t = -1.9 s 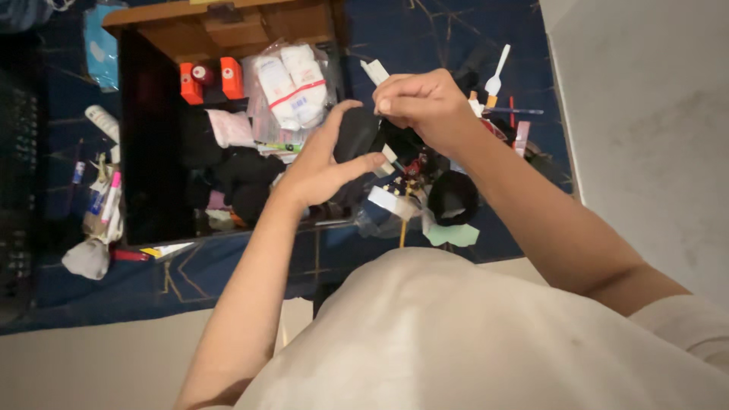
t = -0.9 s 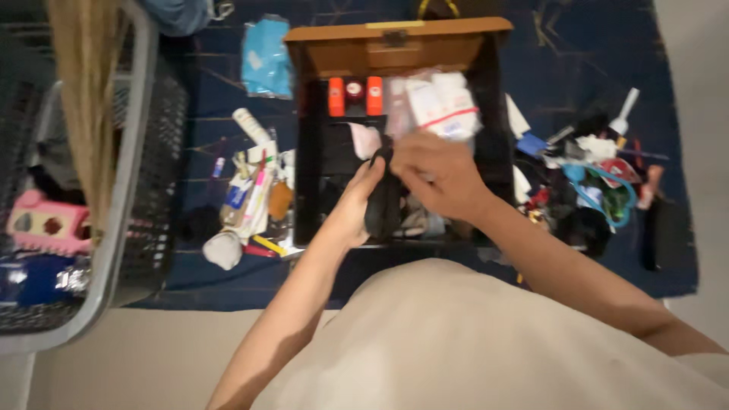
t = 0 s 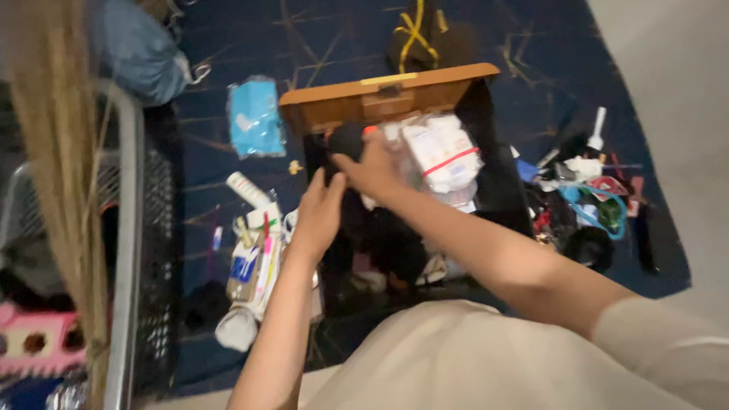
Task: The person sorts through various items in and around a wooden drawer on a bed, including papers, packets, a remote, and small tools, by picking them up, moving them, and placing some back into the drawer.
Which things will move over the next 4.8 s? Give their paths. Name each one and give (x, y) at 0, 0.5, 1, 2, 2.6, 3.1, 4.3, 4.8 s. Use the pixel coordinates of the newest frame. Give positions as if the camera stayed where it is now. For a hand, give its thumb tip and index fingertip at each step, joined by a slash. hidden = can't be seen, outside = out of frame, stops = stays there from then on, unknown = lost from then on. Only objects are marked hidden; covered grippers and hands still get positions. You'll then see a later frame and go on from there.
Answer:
black zippered case: (345, 141) (315, 136) stops
white rectangular packet: hidden hidden (509, 204) (552, 204) (394, 155) (405, 135) (397, 138) (397, 138)
small blue card pack: (525, 171) (525, 171) (525, 171) (525, 171) (525, 171) (523, 169) (348, 175) (384, 180)
white folding ruler: (514, 153) (514, 153) (514, 153) (514, 153) (514, 153) (514, 153) (489, 143) (523, 112)
left hand: (337, 179)/(320, 173) (340, 173)/(332, 163) (449, 201)/(433, 189) (507, 192)/(516, 179) (395, 161)/(354, 149) (404, 141)/(386, 123) (360, 172)/(343, 173) (530, 125)/(502, 108)
right hand: (339, 157)/(364, 134) (354, 177)/(355, 153) (512, 220)/(518, 199) (563, 244)/(581, 210) (537, 233)/(528, 208) (550, 142)/(548, 138) (495, 157)/(506, 146) (548, 121)/(532, 128)

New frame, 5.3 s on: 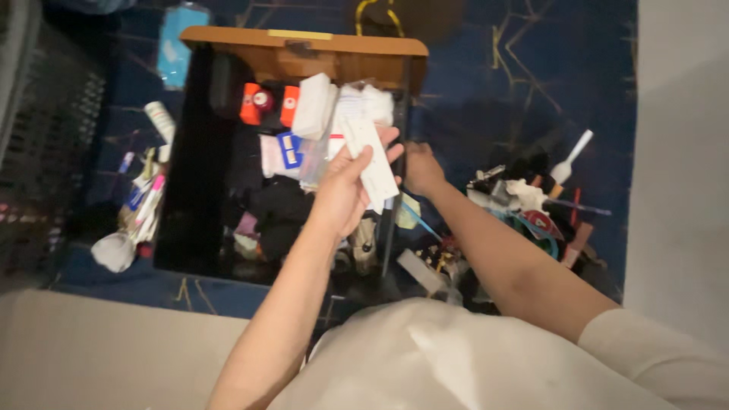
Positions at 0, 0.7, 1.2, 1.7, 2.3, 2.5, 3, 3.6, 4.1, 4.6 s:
white folding ruler: (371, 163) (341, 204) (348, 207) (352, 227) (215, 176) (235, 153) stops
round black object: hidden hidden (466, 177) (360, 193) hidden hidden hidden hidden hidden hidden
light blue pencil: (419, 221) (419, 221) (419, 221) (419, 221) (419, 221) (430, 209) (464, 174) (412, 214) (415, 224) hidden
black charger with cable: hidden hidden hidden hidden hidden hidden hidden (482, 199) (503, 203) (573, 218)
left hand: (363, 147)/(376, 128) (261, 165)/(374, 136) (307, 170)/(363, 161) (352, 172)/(359, 171) (261, 145)/(218, 105) (291, 138)/(229, 118) (461, 197)/(469, 200) (427, 212)/(428, 219) (447, 235)/(409, 214) (526, 247)/(507, 179)
right hand: (397, 176)/(400, 147) (392, 181)/(386, 160) (485, 142)/(455, 161) (396, 219)/(398, 172) (436, 191)/(439, 186) (429, 216)/(427, 207) (492, 215)/(481, 211) (490, 222)/(493, 214) (491, 235)/(490, 228) (601, 223)/(604, 208)

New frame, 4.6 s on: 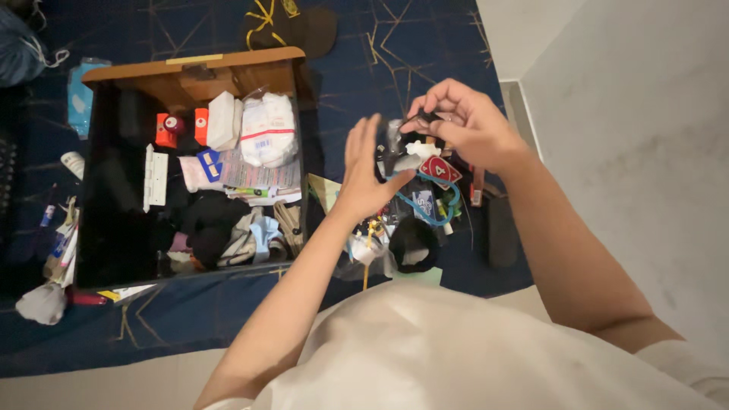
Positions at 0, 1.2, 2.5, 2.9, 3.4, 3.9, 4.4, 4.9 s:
black charger with cable: (412, 125) (187, 171) (141, 166) stops
black set-top box with cord: hidden hidden hidden (429, 218) (425, 213) (489, 158) (559, 55) (499, 115)
blue toy stethoscope: (431, 198) (431, 198) (431, 198) (431, 198) (431, 198) (431, 198) (408, 160) (410, 166)
left hand: (409, 176)/(373, 120) (75, 224)/(142, 204) (218, 188)/(235, 175) (342, 206)/(346, 197) (400, 218)/(380, 209) (406, 208)/(374, 185) (397, 131)/(402, 141) (428, 138)/(398, 141)
right hand: (437, 126)/(431, 111) (194, 168)/(190, 167) (352, 168)/(358, 170) (425, 239)/(448, 229) (419, 200)/(438, 197) (505, 168)/(525, 171) (598, 70)/(577, 85) (557, 110)/(512, 121)

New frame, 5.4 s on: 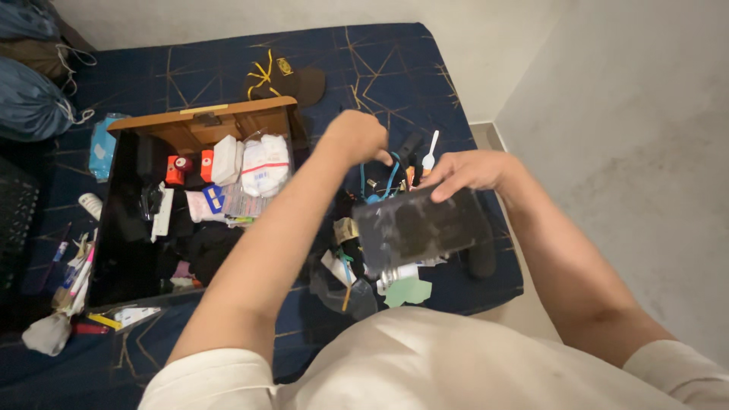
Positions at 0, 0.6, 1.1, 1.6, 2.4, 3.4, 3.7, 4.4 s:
black set-top box with cord: (421, 228) (439, 106) (425, 158) (396, 205) (378, 216) (303, 171) (297, 167) (338, 242)
left hand: (390, 168)/(368, 151) (394, 172)/(385, 171) (394, 170)/(399, 164) (406, 209)/(398, 170) (399, 204)/(373, 155) (280, 158)/(293, 162) (267, 152)/(294, 163) (357, 222)/(331, 213)
right hand: (434, 193)/(421, 201) (458, 117)/(466, 128) (462, 124)/(448, 126) (414, 159)/(413, 162) (432, 83)/(435, 63) (408, 156)/(412, 210) (391, 185)/(415, 190) (362, 170)/(370, 158)

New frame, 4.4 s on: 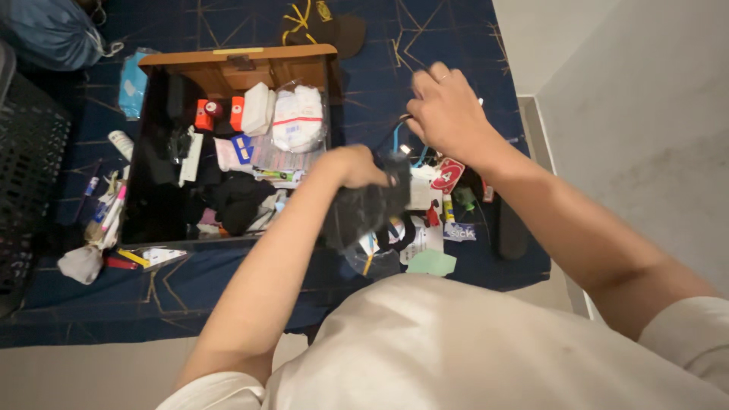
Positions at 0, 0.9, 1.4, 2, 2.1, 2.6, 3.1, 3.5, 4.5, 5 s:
black set-top box with cord: (370, 203) (353, 213) (278, 149) (279, 116) (294, 106) (313, 116) (296, 106) stops
black sock: hidden hidden hidden hidden hidden hidden hidden (489, 179) (362, 114) (348, 116)
left hand: (391, 185)/(362, 173) (360, 190)/(343, 190) (226, 123)/(250, 137) (241, 104)/(254, 100) (259, 95)/(273, 90) (291, 119)/(289, 125) (284, 97)/(267, 74) (395, 163)/(386, 138) (379, 121)/(385, 118) (360, 117)/(362, 126)
right hand: (407, 128)/(417, 115) (378, 165)/(378, 156) (262, 128)/(252, 115) (228, 132)/(255, 69) (241, 128)/(267, 61) (288, 145)/(291, 102) (320, 121)/(326, 102) (476, 190)/(474, 165) (453, 113)/(459, 106) (455, 113)/(451, 107)

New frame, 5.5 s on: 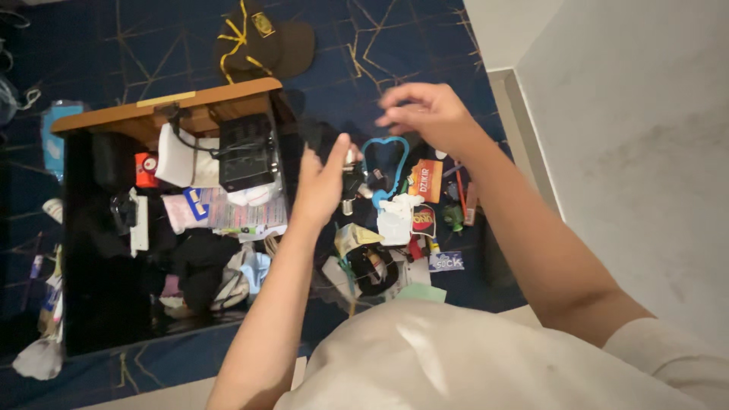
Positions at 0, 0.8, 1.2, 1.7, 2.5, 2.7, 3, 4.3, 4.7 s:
black sock: (317, 139) (283, 166) (268, 194) (194, 239) hidden hidden hidden hidden hidden
black sock: (419, 120) (405, 108) (304, 164) (246, 249) hidden hidden hidden hidden hidden
white power bank: (394, 225) (394, 225) (394, 225) (394, 225) (389, 225) (388, 221) (396, 203) (117, 300) (124, 278)
left hand: (351, 138)/(354, 143) (310, 161)/(303, 153) (314, 207)/(306, 193) (198, 228)/(223, 228) (272, 237)/(257, 222) (279, 232)/(256, 219) (289, 237)/(260, 224) (44, 284)/(108, 252) (86, 262)/(122, 248)
right hand: (397, 117)/(390, 109) (399, 136)/(424, 133) (284, 170)/(287, 159) (244, 272)/(241, 264) (400, 233)/(388, 216) (392, 244)/(391, 220) (401, 198)/(406, 190) (107, 319)/(94, 250) (106, 248)/(114, 250)

